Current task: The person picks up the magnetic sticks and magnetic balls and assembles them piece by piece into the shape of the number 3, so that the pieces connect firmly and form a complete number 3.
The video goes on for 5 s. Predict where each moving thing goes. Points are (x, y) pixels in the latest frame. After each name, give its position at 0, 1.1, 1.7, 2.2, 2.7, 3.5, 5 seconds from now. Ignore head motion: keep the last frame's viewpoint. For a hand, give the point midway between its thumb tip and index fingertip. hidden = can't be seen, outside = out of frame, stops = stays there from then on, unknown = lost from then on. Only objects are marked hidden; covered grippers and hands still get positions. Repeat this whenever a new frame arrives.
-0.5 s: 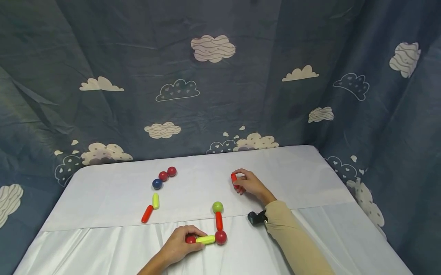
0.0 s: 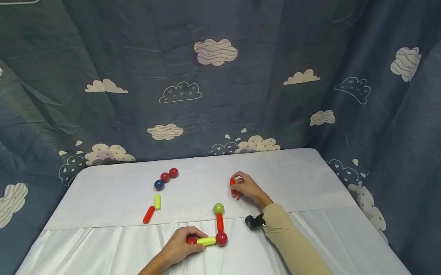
red magnetic stick: (233, 187) (218, 194) stops
red magnetic ball: (174, 173) (174, 173) (174, 173) (174, 173) (174, 173) (174, 173) (188, 171)
right hand: (237, 182) (221, 190) (221, 192) (220, 192) (220, 191) (196, 170) (194, 171)

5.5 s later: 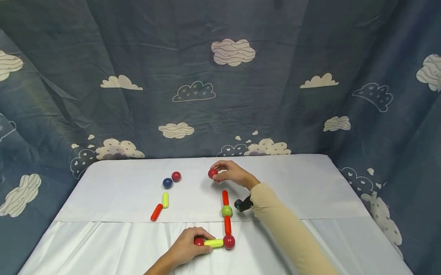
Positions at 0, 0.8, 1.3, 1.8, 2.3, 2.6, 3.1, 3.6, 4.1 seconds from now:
red magnetic ball: (213, 173) (226, 184) stops
right hand: (218, 173) (231, 184) (231, 185) (231, 185) (232, 185) (235, 186) (235, 197) stops

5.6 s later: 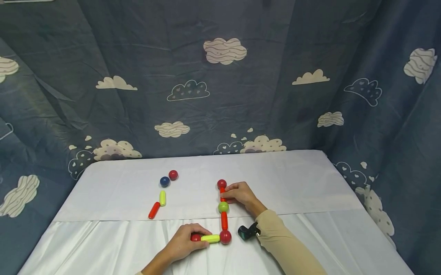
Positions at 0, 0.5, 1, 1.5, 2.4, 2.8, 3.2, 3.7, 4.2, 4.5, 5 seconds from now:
red magnetic stick: (154, 210) (154, 210) (154, 209) (149, 209) (184, 187) (196, 186) (202, 185) (207, 184) (211, 185) stops
left hand: (217, 239) (196, 217) (165, 205) (158, 208) (193, 188) (204, 187) (210, 186) (215, 186) stops

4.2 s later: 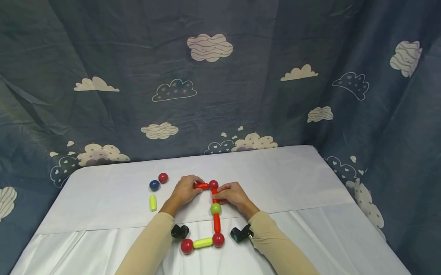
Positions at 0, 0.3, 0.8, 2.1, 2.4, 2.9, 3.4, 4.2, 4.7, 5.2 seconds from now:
blue magnetic ball: (154, 185) (154, 185) (154, 185) (154, 185) (153, 185) (151, 187) (163, 189) (183, 190) (187, 189) (189, 189)
left hand: (209, 186) (210, 186) (207, 185) (162, 182) (161, 183) (161, 185) (172, 189) (192, 190) (196, 189) (199, 188)

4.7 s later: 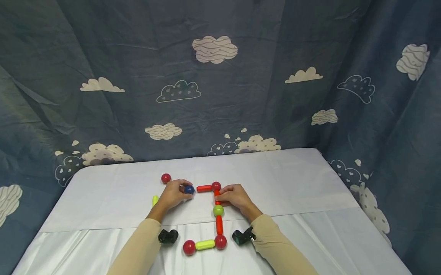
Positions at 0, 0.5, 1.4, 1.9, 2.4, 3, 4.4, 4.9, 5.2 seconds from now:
yellow magnetic stick: (154, 201) (154, 201) (154, 201) (154, 201) (153, 202) (159, 207) (197, 211) (206, 212) (205, 211)
left hand: (199, 191) (201, 189) (187, 190) (167, 196) (162, 199) (170, 206) (207, 212) (214, 213) (215, 213)

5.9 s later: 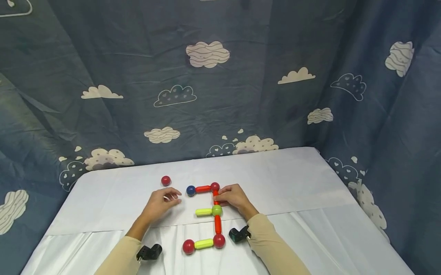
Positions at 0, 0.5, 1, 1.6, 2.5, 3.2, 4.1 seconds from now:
red magnetic ball: (165, 180) (165, 180) (166, 181) (169, 189) (182, 207) (188, 212) (189, 213)
left hand: (188, 197) (170, 179) (175, 180) (178, 187) (190, 206) (196, 212) (191, 225)

